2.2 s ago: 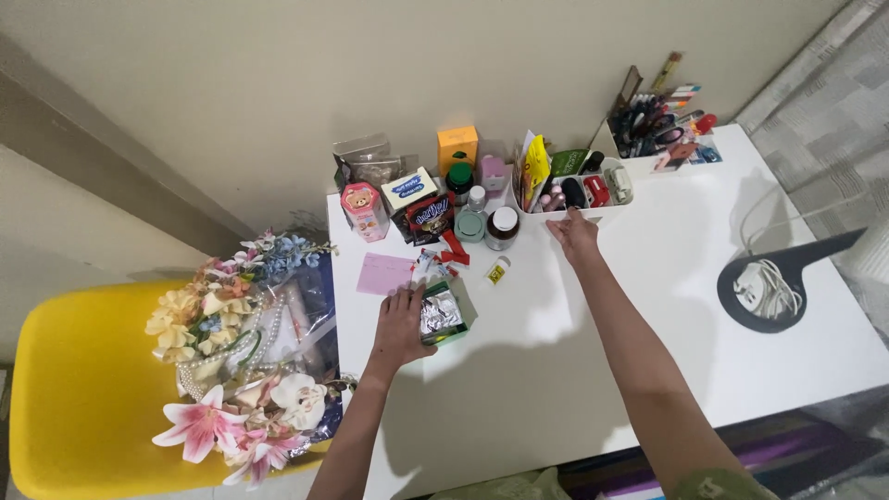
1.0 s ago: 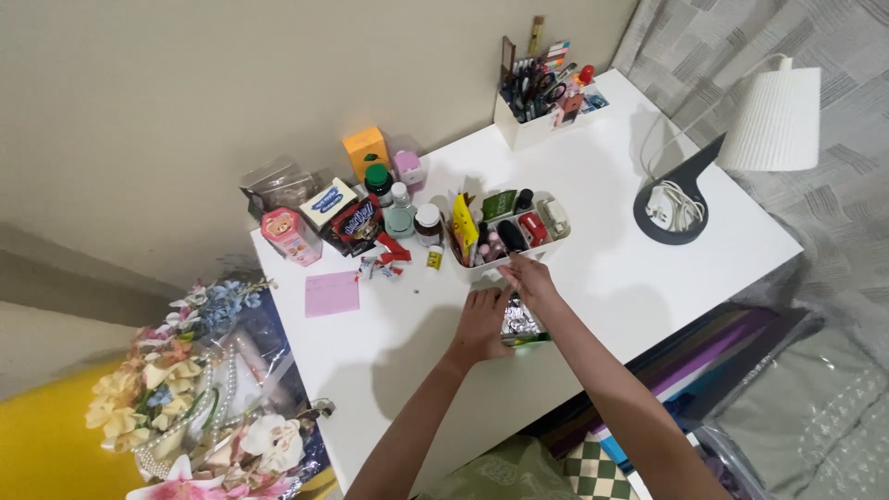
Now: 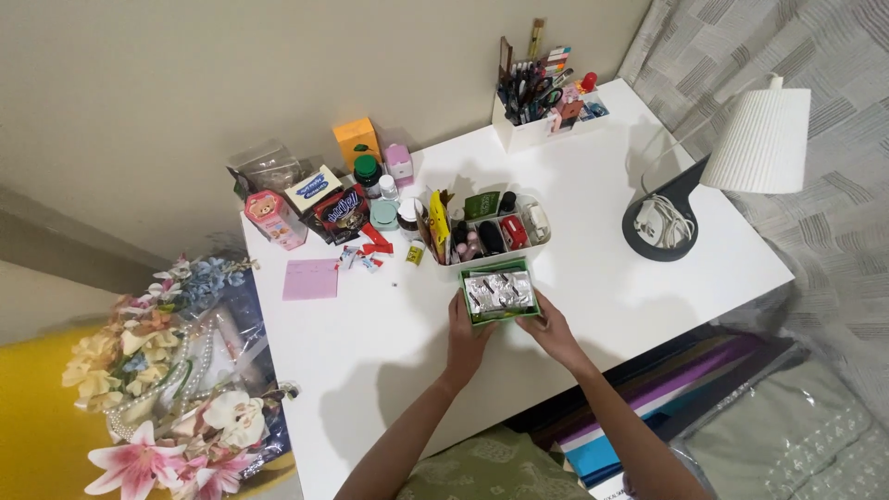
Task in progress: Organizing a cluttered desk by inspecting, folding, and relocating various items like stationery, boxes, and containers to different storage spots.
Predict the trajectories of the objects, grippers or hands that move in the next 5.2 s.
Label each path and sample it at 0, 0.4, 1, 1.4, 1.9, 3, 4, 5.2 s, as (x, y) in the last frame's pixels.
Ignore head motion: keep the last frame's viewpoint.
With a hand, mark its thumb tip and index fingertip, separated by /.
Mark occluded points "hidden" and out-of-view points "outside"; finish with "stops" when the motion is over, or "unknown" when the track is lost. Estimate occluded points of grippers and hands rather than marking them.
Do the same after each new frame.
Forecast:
small green drawer with foil packets: (500, 294) (503, 293) (501, 285) (498, 283) (495, 277) (497, 280) (490, 267) (486, 264)
left hand: (499, 321)/(461, 286) (503, 319)/(465, 285) (498, 312)/(463, 280) (498, 317)/(428, 255) (491, 310)/(425, 250) (491, 303)/(463, 272) (476, 283)/(428, 254) (466, 271)/(430, 252)
right hand: (508, 317)/(525, 284) (516, 312)/(528, 283) (521, 303)/(527, 273) (524, 314)/(552, 232) (518, 301)/(540, 235) (510, 298)/(515, 255) (504, 277)/(542, 225) (505, 262)/(540, 234)

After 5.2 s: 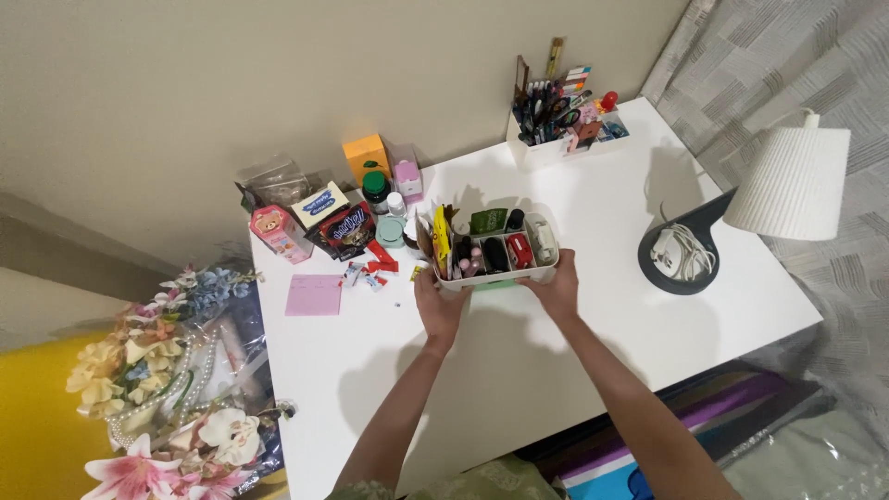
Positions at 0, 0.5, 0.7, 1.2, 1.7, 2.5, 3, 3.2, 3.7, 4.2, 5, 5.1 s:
small green drawer with foil packets: (495, 283) (492, 282) (494, 284) (499, 295) (492, 338) outside outside outside outside outside outside outside
white compartment organizer with sachets and cosmetics: (492, 250) (490, 249) (491, 250) (504, 260) (501, 302) outside outside outside outside outside outside outside
left hand: (473, 289)/(437, 268) (428, 249)/(434, 235) (436, 243)/(450, 231) (439, 246)/(448, 240) (439, 265)/(456, 261) (496, 391)/(516, 391) outside outside outside outside outside outside
right hand: (514, 282)/(552, 254) (567, 232)/(550, 224) (557, 232)/(538, 226) (572, 248)/(551, 245) (592, 301)/(566, 289) outside outside outside outside outside outside outside

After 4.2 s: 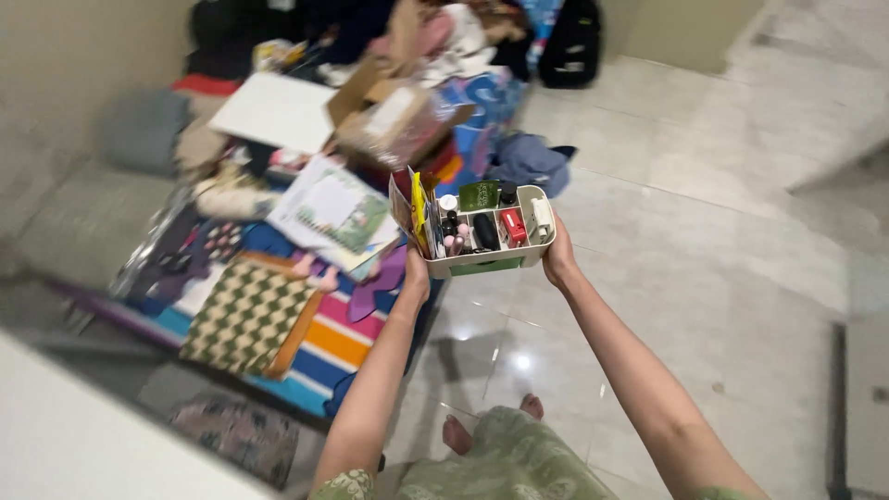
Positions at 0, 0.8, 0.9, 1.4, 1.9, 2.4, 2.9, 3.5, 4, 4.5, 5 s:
small green drawer with foil packets: (488, 265) (621, 258) (611, 260) (578, 271) (557, 275) (554, 281) (554, 279) (557, 282) (557, 282) (557, 282) hidden
white compartment organizer with sachets and cosmetics: (483, 228) (637, 224) (626, 229) (586, 253) (562, 262) (560, 268) (560, 267) (564, 268) (564, 268) (564, 268) hidden
left hand: (417, 230)/(429, 218) (530, 219)/(535, 213) (532, 223)/(535, 217) (535, 240)/(542, 235) (525, 245)/(532, 243) (521, 254)/(534, 255) (523, 253)/(536, 256) (520, 239)/(525, 235) (509, 208)/(512, 203) (421, 190)/(416, 175) (210, 369)/(203, 351)
right hand: (551, 206)/(531, 207) (662, 234)/(641, 229) (651, 242)/(633, 237) (617, 261)/(604, 257) (592, 261)/(583, 256) (590, 271)/(580, 268) (589, 273)/(577, 270) (598, 265)/(593, 258) (602, 222)/(594, 215) (546, 144)/(530, 135) (327, 205)/(310, 201)

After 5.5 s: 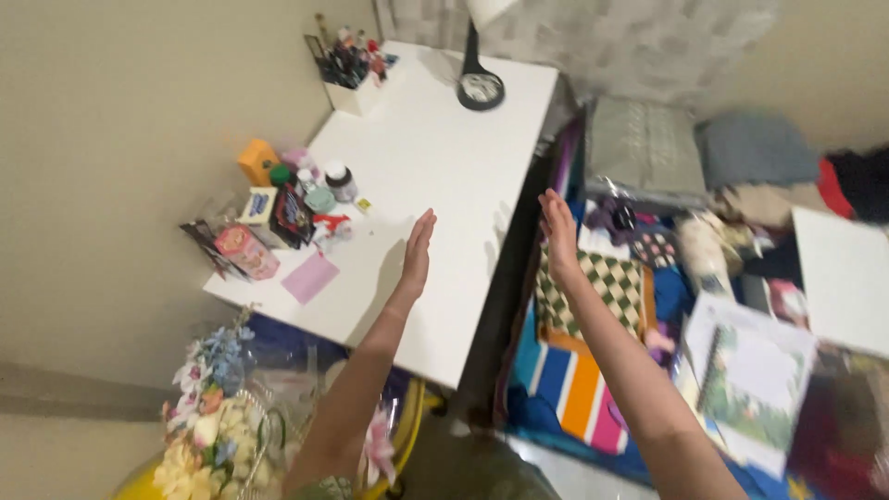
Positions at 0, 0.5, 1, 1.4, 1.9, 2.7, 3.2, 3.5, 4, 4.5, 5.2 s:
desk lamp with white shade and dark base: (478, 44) (478, 44) (483, 55) (483, 63) (484, 66) (470, 146) (469, 221) (469, 246) (497, 261) (554, 297) (644, 376)
left hand: (430, 218)/(429, 209) (445, 144)/(441, 139) (460, 135)/(456, 136) (460, 135)/(455, 137) (462, 140)/(457, 142) (452, 203)/(422, 188) (462, 268)/(439, 237) (461, 282)/(447, 257) (478, 298)/(466, 268) (527, 322)/(518, 294) (577, 391)/(583, 349)
right hand: (553, 201)/(549, 189) (507, 118)/(508, 114) (484, 121)/(490, 110) (481, 140)/(482, 121) (476, 147)/(474, 128) (466, 226)/(464, 210) (473, 288)/(466, 268) (496, 279)/(519, 268) (506, 295)/(518, 286) (557, 320)/(571, 314) (625, 378)/(636, 372)

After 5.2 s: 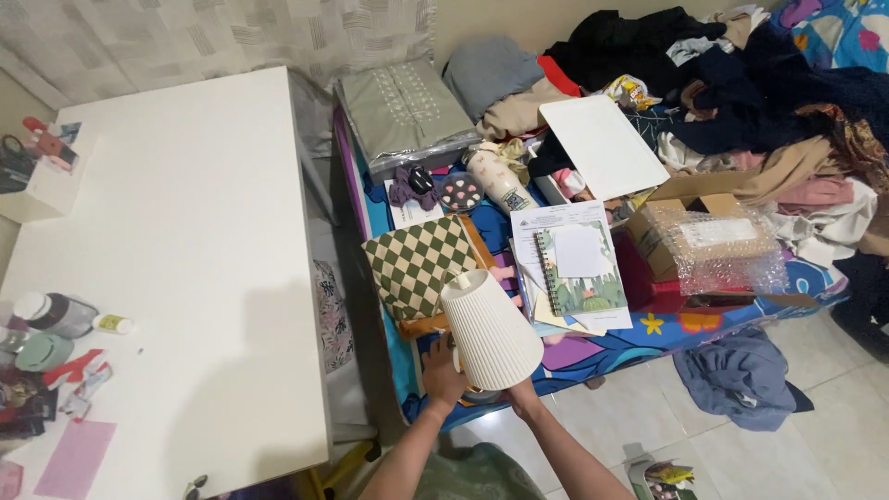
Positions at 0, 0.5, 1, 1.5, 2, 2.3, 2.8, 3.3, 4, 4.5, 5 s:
desk lamp with white shade and dark base: (486, 342) (498, 312) (520, 332) (512, 340) (507, 329) (507, 329) (507, 329) (507, 329) hidden hidden hidden
folded green checkered and orange cloth: (424, 271) (424, 271) (424, 271) (429, 285) (431, 278) (402, 259) (329, 224) (266, 252) (264, 261) (232, 250) (253, 273)
left hand: (464, 372)/(448, 330) (470, 354)/(453, 314) (473, 365)/(456, 320) (408, 332)/(394, 338) (408, 312)/(414, 310) (374, 260)/(364, 260) (296, 253)/(290, 236) (212, 307)/(199, 292) (227, 327)/(187, 330) (208, 308)/(178, 303) (98, 268)/(61, 275)
right hand: (490, 337)/(499, 322) (500, 340)/(505, 325) (508, 354)/(506, 338) (509, 387)/(506, 382) (437, 368)/(437, 362) (412, 319)/(436, 308) (383, 232)/(377, 239) (297, 250)/(309, 241) (292, 267)/(310, 254) (264, 243)/(283, 216) (146, 169)/(149, 151)

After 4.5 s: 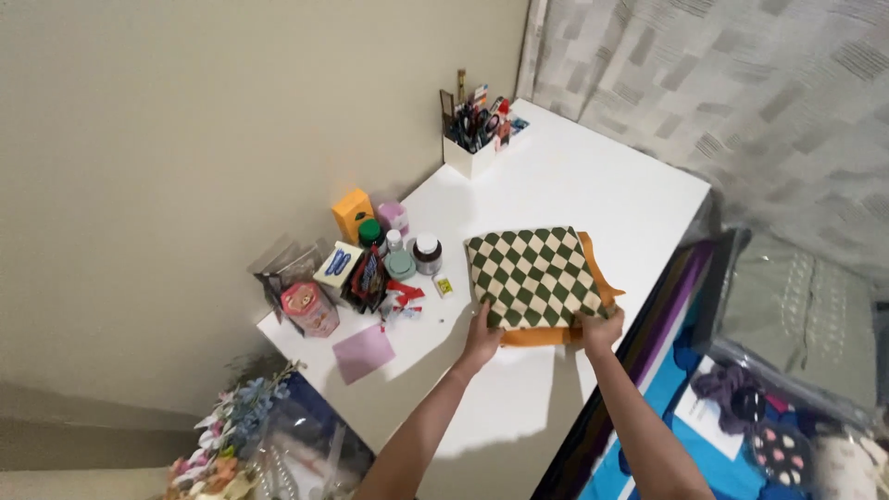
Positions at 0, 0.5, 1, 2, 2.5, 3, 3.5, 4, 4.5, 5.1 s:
folded green checkered and orange cloth: (539, 282) (533, 315) (533, 315) (533, 315) (533, 315) (533, 315) (533, 315) (533, 315) (533, 315) hidden
white pen holder full of stationery: (481, 136) (481, 136) (481, 136) (490, 148) (505, 160) (513, 184) (526, 188) (535, 225) (558, 297) (600, 413)
left hand: (505, 328)/(488, 298) (471, 231)/(449, 214) (474, 187)/(447, 175) (488, 172)/(442, 155) (497, 195)/(461, 160) (514, 213)/(467, 178) (517, 225)/(472, 184) (516, 267)/(473, 212) (518, 344)/(487, 272) (555, 469)/(517, 351)
right hand: (576, 311)/(608, 305) (557, 191)/(569, 179) (535, 142)/(538, 135) (541, 142)/(537, 145) (555, 155)/(550, 160) (570, 184)/(567, 190) (595, 184)/(591, 189) (625, 225)/(614, 228) (669, 301)/(656, 301) (729, 424)/(712, 415)

